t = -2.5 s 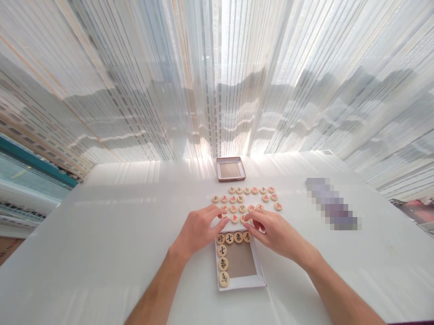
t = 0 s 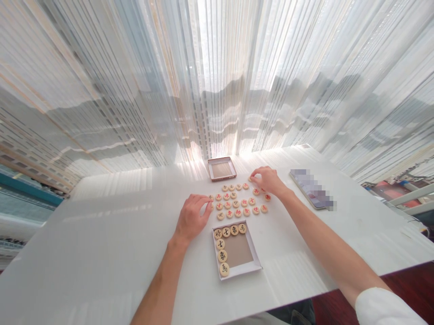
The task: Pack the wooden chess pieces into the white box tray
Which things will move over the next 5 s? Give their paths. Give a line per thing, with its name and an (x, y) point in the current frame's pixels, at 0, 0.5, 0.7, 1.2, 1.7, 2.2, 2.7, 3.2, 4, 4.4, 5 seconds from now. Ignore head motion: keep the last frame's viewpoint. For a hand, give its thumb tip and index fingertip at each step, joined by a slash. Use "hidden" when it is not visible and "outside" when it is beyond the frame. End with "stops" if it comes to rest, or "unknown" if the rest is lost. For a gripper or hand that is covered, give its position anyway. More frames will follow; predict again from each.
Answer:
round wooden chess piece, black chariot character: (253, 180) (254, 177) (246, 180) (233, 209) (229, 212) (229, 210) (229, 208) (229, 208) (243, 196) (246, 195) (237, 204)
left hand: (210, 204)/(214, 202) (209, 204)/(213, 202) (211, 204)/(215, 202) (228, 212)/(230, 213) (228, 211)/(229, 209) (229, 214)/(229, 207) (227, 212)/(228, 206) (227, 212)/(228, 207) (217, 210)/(218, 211) (218, 226)/(210, 228) (218, 227)/(215, 233)
right hand: (252, 177)/(252, 179) (252, 176)/(252, 176) (246, 182)/(245, 178) (235, 215)/(232, 208) (234, 217)/(229, 209) (234, 216)/(230, 207) (235, 213)/(228, 204) (234, 213)/(230, 206) (246, 199)/(239, 195) (248, 196)/(243, 194) (241, 205)/(235, 205)

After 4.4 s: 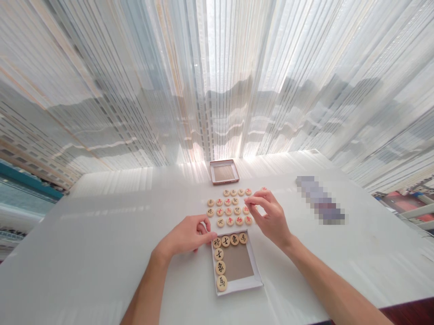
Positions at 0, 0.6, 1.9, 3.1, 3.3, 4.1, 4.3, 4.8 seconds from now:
round wooden chess piece, black chariot character: (248, 204) (238, 213) (229, 248) (228, 254) stops
left hand: (217, 235)/(209, 236) (217, 236)/(213, 241) (217, 236)/(213, 241) (217, 236)/(214, 241) (217, 235)/(214, 241) (210, 217)/(211, 212) stops
right hand: (251, 204)/(245, 202) (243, 214)/(236, 214) (241, 250)/(230, 252) (234, 260)/(234, 261) (235, 254)/(236, 259) (238, 231)/(240, 236) (238, 230)/(239, 235) (238, 228)/(237, 231)

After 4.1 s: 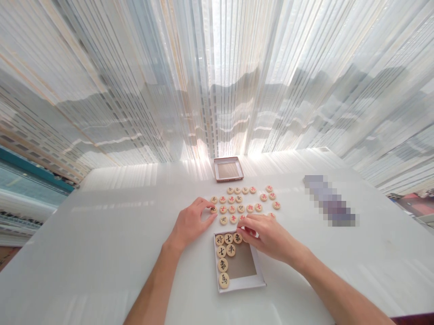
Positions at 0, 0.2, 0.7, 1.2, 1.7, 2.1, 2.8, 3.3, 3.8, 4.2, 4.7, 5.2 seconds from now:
round wooden chess piece, black cannon character: (214, 209) (213, 209) (213, 210) (235, 224) (235, 219) (235, 219) (236, 219) (235, 218) (241, 214) (242, 210) (243, 215) (243, 216)
left hand: (213, 214)/(215, 209) (213, 214)/(215, 208) (214, 213)/(213, 208) (236, 229)/(237, 221) (236, 225)/(237, 217) (232, 220)/(235, 214) (234, 225)/(236, 215) (233, 223)/(233, 219) (222, 219)/(223, 222) (224, 230)/(217, 234) (224, 231)/(217, 236) (225, 231)/(215, 237)
right hand: (241, 229)/(243, 234) (241, 229)/(242, 234) (242, 226)/(240, 229) (239, 224)/(237, 222) (241, 221)/(239, 218) (239, 226)/(237, 218) (240, 220)/(238, 217) (241, 220)/(240, 215) (244, 217)/(239, 212) (242, 216)/(240, 206) (244, 216)/(244, 213) (241, 219)/(243, 215)

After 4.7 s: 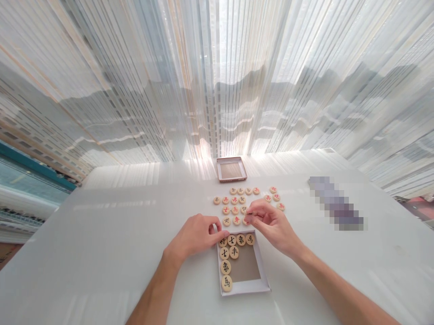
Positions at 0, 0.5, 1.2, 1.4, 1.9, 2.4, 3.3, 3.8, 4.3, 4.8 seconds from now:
round wooden chess piece, black cannon character: (248, 216) (247, 217) (247, 221) (245, 227) (243, 236) (244, 255) (244, 251) stops
right hand: (248, 217)/(249, 215) (245, 220)/(247, 216) (245, 222)/(246, 223) (244, 227)/(245, 228) (243, 236)/(245, 234) (249, 258)/(246, 254) (252, 253)/(259, 259) (252, 252)/(256, 257) (253, 216)/(251, 215) (248, 210)/(246, 212)

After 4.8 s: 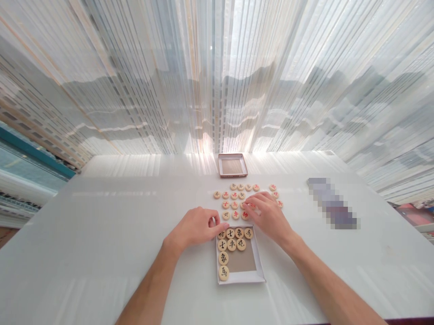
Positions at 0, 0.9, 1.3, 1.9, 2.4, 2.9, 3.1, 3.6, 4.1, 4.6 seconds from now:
round wooden chess piece, black cannon character: (243, 205) (244, 206) (240, 217) (237, 221) (239, 219) (239, 220) (244, 214) (252, 208) stops
left hand: (228, 225)/(217, 231) (229, 225)/(217, 232) (232, 216)/(223, 223) (238, 222)/(236, 228) (236, 221)/(237, 229) (236, 222)/(238, 229) (235, 220)/(236, 225) (226, 225)/(218, 227) (226, 227)/(219, 231) (226, 227)/(219, 231)
right hand: (247, 205)/(245, 207) (245, 204)/(247, 206) (243, 218)/(239, 213) (239, 228)/(236, 217) (241, 226)/(237, 213) (242, 224)/(236, 216) (245, 216)/(242, 210) (253, 208)/(253, 206) (253, 210)/(252, 204) (254, 207)/(251, 203)

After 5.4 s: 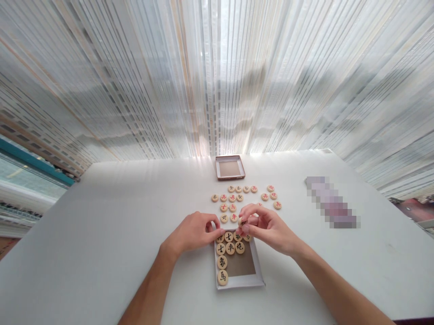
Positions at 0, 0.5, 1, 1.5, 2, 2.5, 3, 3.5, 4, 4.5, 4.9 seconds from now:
round wooden chess piece, black cannon character: (241, 222) (236, 250) (231, 265) (232, 266) (232, 263) stops
left hand: (223, 231)/(218, 234) (223, 230)/(219, 234) (223, 231)/(219, 234) (223, 231)/(219, 234) (222, 231)/(219, 234) (223, 231)/(219, 234) (223, 231)/(219, 234) (222, 221)/(218, 227) (213, 206)/(215, 205) (213, 202)/(215, 197) (214, 202)/(216, 196)
right hand: (246, 227)/(245, 222) (237, 254)/(239, 253) (238, 265)/(230, 266) (238, 265)/(233, 271) (236, 261)/(237, 268) (244, 265)/(242, 272) (243, 255)/(242, 261) (247, 226)/(247, 230) (269, 194)/(265, 194) (274, 188)/(268, 185) (259, 198)/(246, 189)

